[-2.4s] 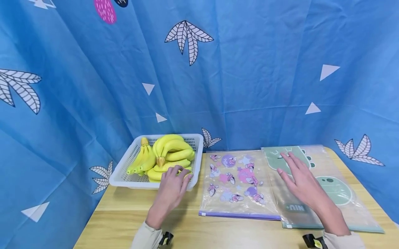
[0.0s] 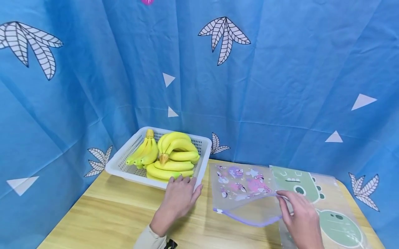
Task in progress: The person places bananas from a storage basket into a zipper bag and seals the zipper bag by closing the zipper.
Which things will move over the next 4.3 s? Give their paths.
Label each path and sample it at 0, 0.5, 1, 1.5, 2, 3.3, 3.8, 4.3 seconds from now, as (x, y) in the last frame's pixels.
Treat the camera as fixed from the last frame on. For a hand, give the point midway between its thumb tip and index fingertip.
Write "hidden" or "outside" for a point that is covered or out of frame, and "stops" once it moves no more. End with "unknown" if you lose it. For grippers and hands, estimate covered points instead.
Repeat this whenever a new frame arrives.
clear cartoon bag with purple zipper: (244, 192) (261, 199) (277, 202) (271, 202) (264, 201) (298, 174) (291, 171) (285, 172)
left hand: (196, 184) (198, 184) (198, 184) (199, 183) (199, 183) (198, 184) (199, 186) (246, 179)
right hand: (276, 197) (305, 190) (322, 191) unknown

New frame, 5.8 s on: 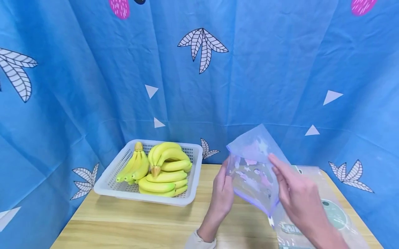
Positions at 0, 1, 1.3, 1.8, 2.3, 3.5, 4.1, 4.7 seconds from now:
bunch of yellow bananas: (167, 154) (167, 154) (167, 154) (167, 154) (167, 154) (169, 156) (169, 152) (174, 145)
left hand: (229, 164) (229, 172) (232, 170) (215, 168) (165, 164) (152, 165) (149, 159) (149, 152)
right hand: (270, 163) (279, 143) (273, 144) (274, 145) (273, 145) (262, 150) (264, 151) (272, 151)

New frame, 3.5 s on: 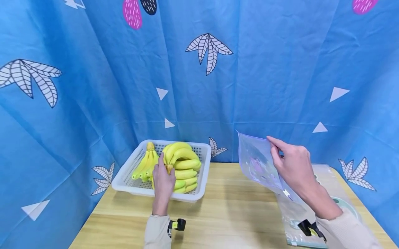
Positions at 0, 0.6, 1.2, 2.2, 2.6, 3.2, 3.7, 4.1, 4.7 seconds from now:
clear cartoon bag with purple zipper: (262, 163) (263, 162) (267, 160) (273, 169) (270, 175) (268, 182) (263, 190) (257, 179) (259, 172)
bunch of yellow bananas: (180, 153) (180, 149) (185, 140) (234, 136) (245, 156) (253, 172) (260, 184) (255, 174) (260, 170)
left hand: (164, 161) (162, 155) (163, 146) (203, 154) (221, 163) (236, 168) (245, 177) (241, 172) (251, 183)
right hand: (267, 142) (268, 143) (276, 142) (273, 144) (269, 145) (260, 151) (257, 156) (260, 160) (274, 165)

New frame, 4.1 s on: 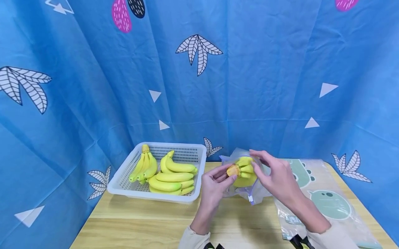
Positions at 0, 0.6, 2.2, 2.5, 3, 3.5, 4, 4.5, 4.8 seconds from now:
clear cartoon bag with purple zipper: (248, 178) (250, 172) (255, 179) (252, 177) (254, 175) stops
bunch of yellow bananas: (247, 173) (253, 169) (257, 165) stops
left hand: (232, 171) (243, 183) unknown
right hand: (250, 159) (265, 164) (269, 190) (270, 184) (274, 173) (276, 168) stops

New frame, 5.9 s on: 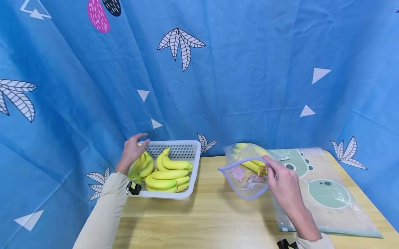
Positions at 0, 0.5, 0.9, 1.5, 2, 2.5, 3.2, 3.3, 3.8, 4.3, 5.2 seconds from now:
bunch of yellow bananas: (142, 166) (142, 166) (141, 166) (142, 167) (141, 168) (140, 164) (156, 161) (158, 161) (169, 170) (173, 172) (180, 168)
left hand: (145, 138) (139, 143) (139, 145) (138, 149) (137, 149) (132, 145) (136, 147) (136, 149) (149, 164) (156, 169) (170, 168)

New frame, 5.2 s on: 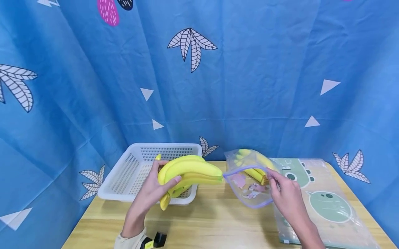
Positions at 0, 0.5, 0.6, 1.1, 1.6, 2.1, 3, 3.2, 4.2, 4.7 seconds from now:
bunch of yellow bananas: (188, 173) (223, 186) (225, 187) (233, 192) (227, 183) (235, 189) (230, 183) (230, 182) (232, 183) (230, 179)
left hand: (174, 171) (208, 180) (210, 181) (218, 187) (212, 180) (220, 184) (213, 182) (213, 182) (221, 179) (218, 174)
right hand: (267, 173) (266, 172) (265, 172) (264, 173) (256, 178) (261, 177) (265, 174) (266, 174) (253, 177) (251, 184)

